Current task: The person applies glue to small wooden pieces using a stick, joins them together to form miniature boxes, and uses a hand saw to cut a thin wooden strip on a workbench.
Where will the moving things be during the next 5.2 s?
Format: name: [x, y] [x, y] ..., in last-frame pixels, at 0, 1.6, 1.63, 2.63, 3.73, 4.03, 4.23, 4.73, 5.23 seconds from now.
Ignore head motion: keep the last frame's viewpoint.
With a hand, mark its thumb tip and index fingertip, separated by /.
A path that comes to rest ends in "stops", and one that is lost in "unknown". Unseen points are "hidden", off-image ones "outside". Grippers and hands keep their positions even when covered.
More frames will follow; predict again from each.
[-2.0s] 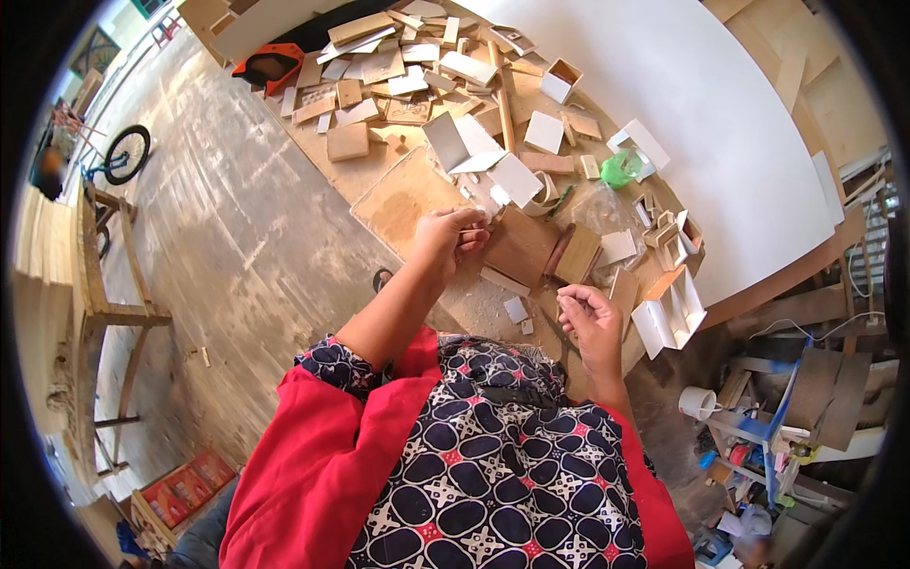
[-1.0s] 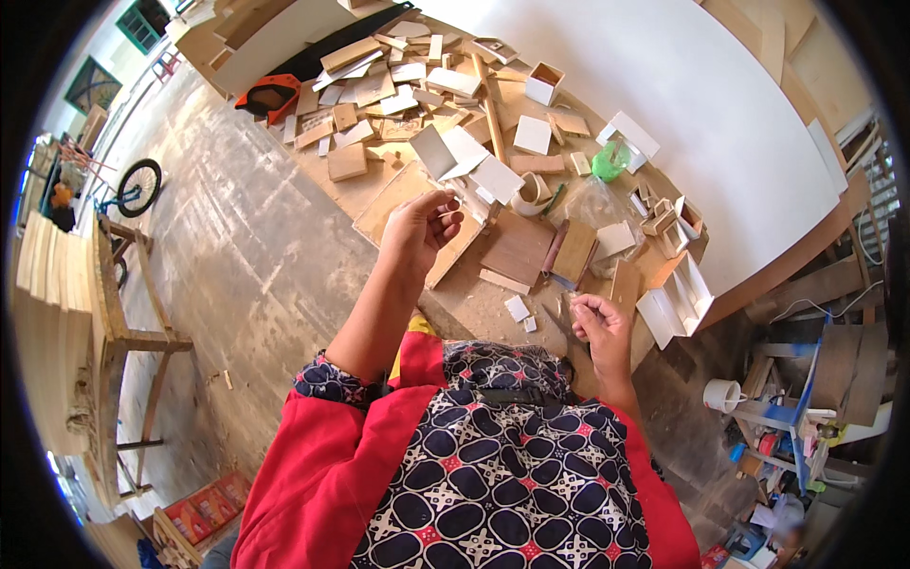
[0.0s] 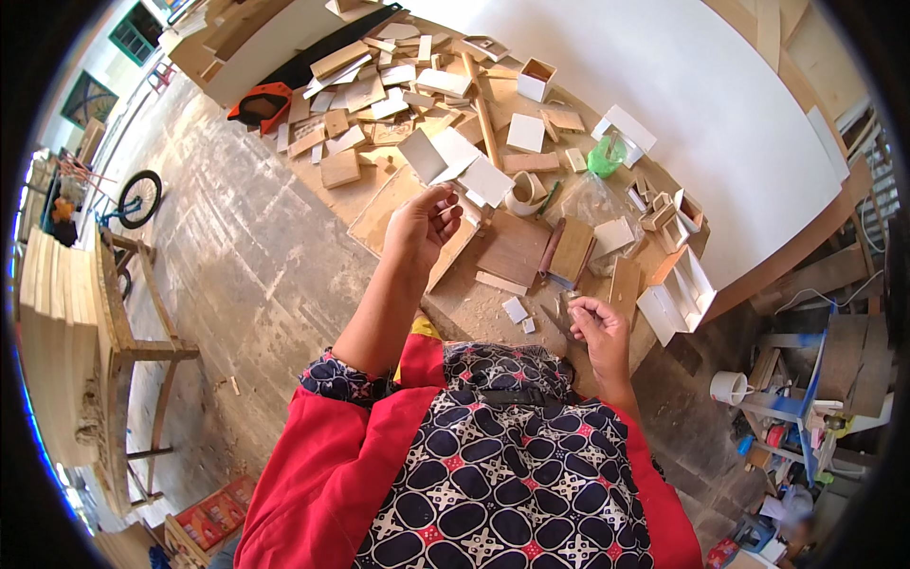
tiny white wooden piece: [451, 202] [473, 257] [473, 257] [503, 269] [500, 264] [461, 217] [451, 206] [456, 195] [461, 192]
wooden glue stick: [613, 147] [611, 144] [610, 144] [591, 247] [573, 249] [640, 155] [644, 151] [630, 149] [619, 152]
left hand: [442, 188]/[447, 188] [465, 255]/[469, 253] [465, 254]/[469, 253] [493, 269]/[498, 270] [487, 262]/[493, 259] [452, 221]/[455, 222] [443, 206]/[446, 207] [451, 195]/[457, 196] [452, 191]/[457, 193]
right hand: [576, 308]/[571, 305] [608, 141]/[615, 138] [607, 141]/[614, 139] [649, 252]/[646, 224] [622, 248]/[622, 224] [660, 162]/[662, 157] [655, 153]/[661, 150] [629, 153]/[640, 138] [659, 206]/[663, 198]

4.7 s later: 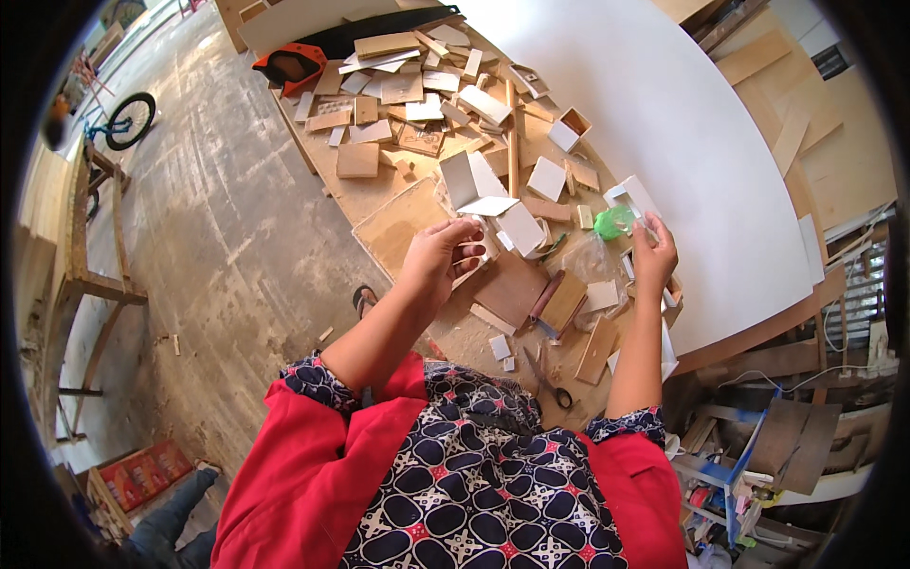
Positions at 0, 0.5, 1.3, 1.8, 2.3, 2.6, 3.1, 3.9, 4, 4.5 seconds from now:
left hand: [472, 224]/[476, 227] [472, 220]/[476, 222] [473, 217]/[477, 218] [473, 226]/[475, 227] [473, 227]/[472, 226] [484, 228]/[487, 233] [491, 224]/[493, 231] [487, 222]/[491, 228] [483, 222]/[487, 226] [476, 224]/[476, 220]
right hand: [637, 224]/[650, 214] [648, 277]/[653, 271] [647, 303]/[650, 296] [644, 304]/[647, 298] [643, 306]/[646, 299] [640, 305]/[644, 297] [640, 307]/[643, 300] [634, 311]/[637, 303] stops

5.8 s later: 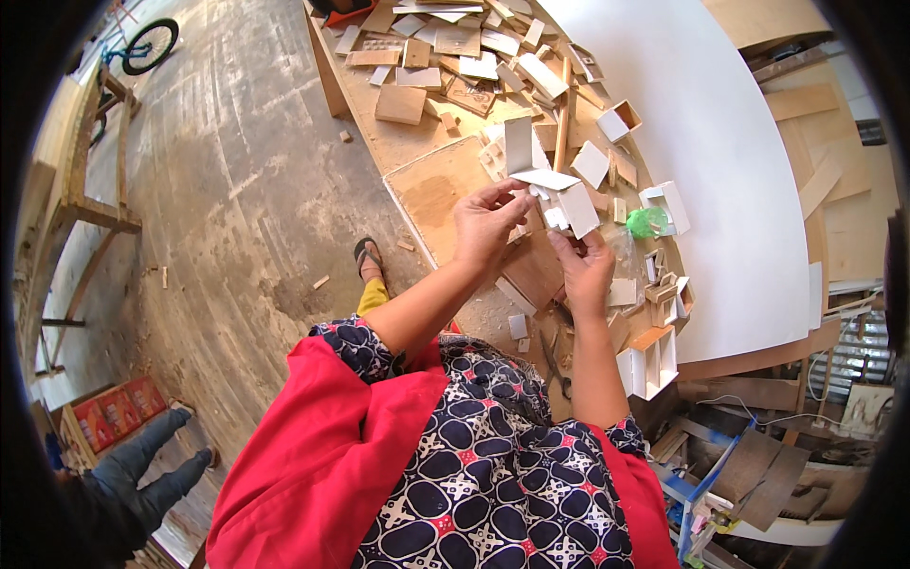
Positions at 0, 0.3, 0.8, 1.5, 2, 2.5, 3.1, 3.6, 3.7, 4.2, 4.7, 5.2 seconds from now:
left hand: [531, 195]/[527, 182] [531, 196]/[527, 183] [530, 199]/[527, 186] [529, 202]/[525, 189] [537, 199]/[538, 205] [539, 195]/[541, 203] [534, 194]/[538, 203] [499, 195]/[507, 205] [488, 198]/[496, 206] [442, 274]/[447, 277] [461, 344]/[457, 338] [387, 328]/[387, 323]
right hand: [553, 234]/[561, 217] [551, 233]/[557, 217] [551, 232]/[556, 219] [551, 232]/[557, 217] [552, 233]/[557, 215] [552, 233]/[557, 215] [551, 233]/[557, 216] [552, 239]/[559, 227] [558, 246]/[565, 234] [577, 297]/[583, 282] [547, 342]/[553, 331] [502, 363]/[506, 356]

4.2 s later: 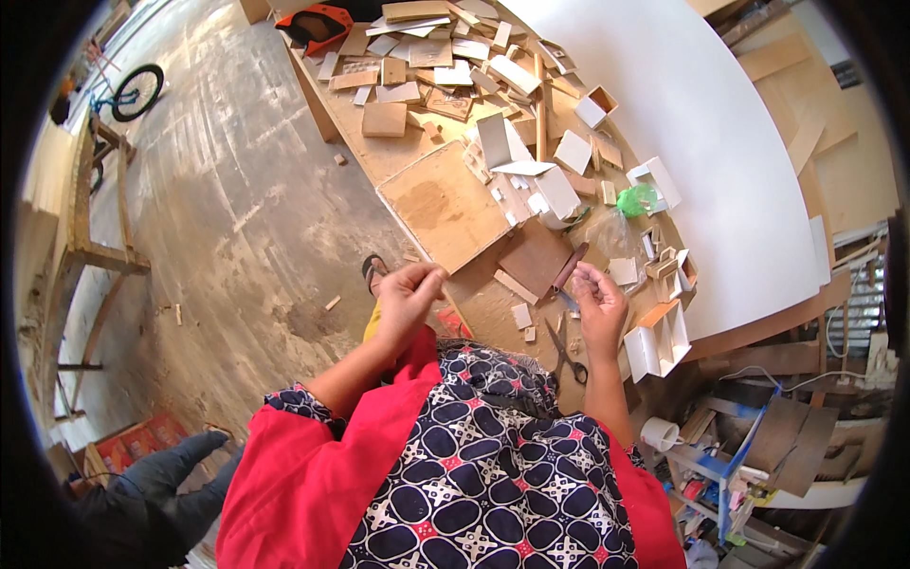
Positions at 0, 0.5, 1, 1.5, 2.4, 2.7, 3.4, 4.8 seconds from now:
left hand: [440, 274]/[446, 276] [467, 338]/[462, 334] [394, 331]/[394, 326] [295, 277]/[296, 289] [430, 282]/[409, 289] [443, 273]/[428, 283] [397, 239]/[404, 242] [439, 282]/[442, 281]
right hand: [574, 280]/[579, 265] [551, 327]/[556, 317] [510, 354]/[514, 347] [429, 328]/[436, 321] [557, 315]/[561, 310] [551, 311]/[555, 307] [522, 343]/[533, 339] [511, 314]/[523, 313]

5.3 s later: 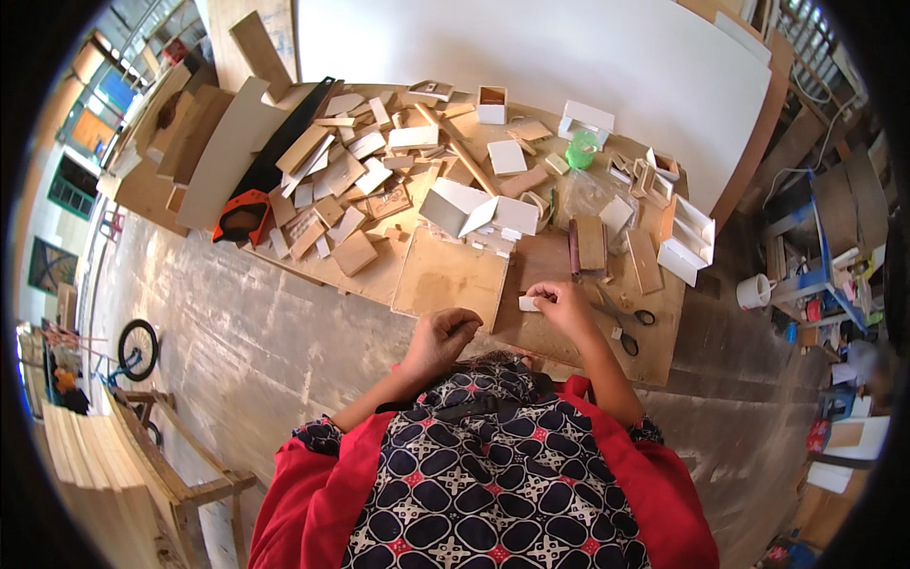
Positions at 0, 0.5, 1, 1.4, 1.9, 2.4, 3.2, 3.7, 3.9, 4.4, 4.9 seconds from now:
small white square tile: [529, 303] [534, 307] [503, 316] [542, 325] [543, 323] [545, 323] [540, 321] [538, 323] [534, 323] [580, 330] [623, 324]
left hand: [474, 328]/[477, 325] [464, 317]/[472, 317] [459, 330]/[464, 328] [405, 278]/[408, 272] [406, 242]/[405, 235] [408, 241]/[407, 238] [420, 250]/[425, 231] [405, 263]/[408, 254] [400, 276]/[403, 270] [485, 324]/[489, 320] [525, 326]/[527, 322]
right hand: [534, 300]/[532, 295] [540, 308]/[539, 298] [510, 318]/[510, 305] [547, 323]/[547, 318] [549, 321]/[552, 315] [550, 319]/[551, 318] [540, 325]/[545, 310] [536, 323]/[540, 310] [536, 322]/[538, 310] [582, 327]/[584, 318] [626, 320]/[626, 312]

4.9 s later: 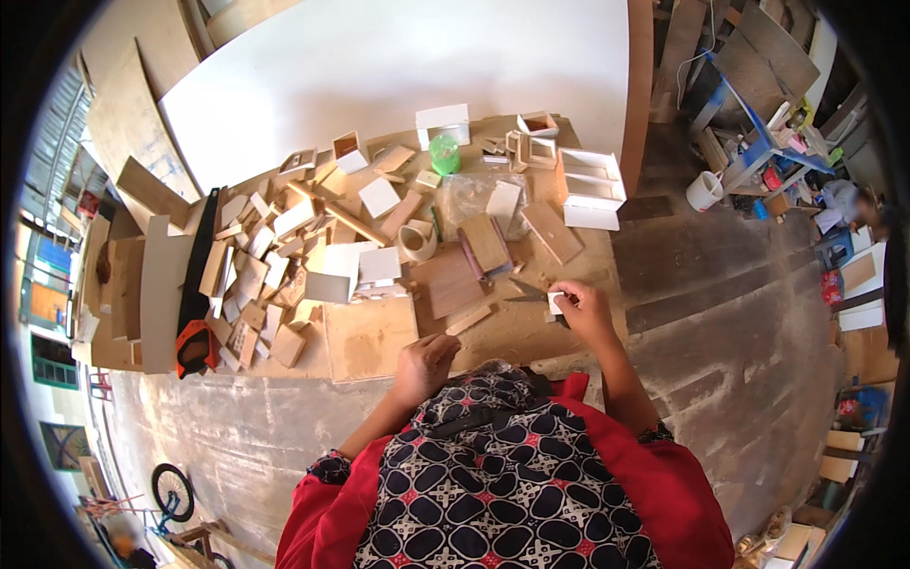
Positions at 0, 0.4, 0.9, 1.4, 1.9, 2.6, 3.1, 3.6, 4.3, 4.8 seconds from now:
small white square tile: [556, 302] [549, 257] [555, 264] stops
black-handled scissors: [537, 296] [537, 296] [537, 296] [542, 296] [547, 300] [546, 293] [550, 281] stops
small wooden frame piece: [518, 149] [518, 149] [518, 149] [518, 149] [518, 149] [518, 149] [518, 149] [518, 149] [518, 150] [489, 143]
left hand: [454, 349]/[455, 345] [453, 349]/[456, 339] [457, 344]/[457, 331] [474, 339]/[478, 324] [428, 343]/[417, 326] [452, 350]/[450, 342] [404, 353]/[396, 362] [310, 329]/[304, 322] [323, 371]/[320, 366] [409, 376]/[406, 370]
right hand: [557, 297]/[554, 289] [555, 267]/[552, 250] [550, 315]/[548, 285] [570, 318]/[564, 284] [573, 321]/[567, 290] [570, 310]/[562, 283] [572, 291]/[566, 264] [506, 300]/[507, 297] [517, 154]/[514, 152] [494, 154]/[499, 148]

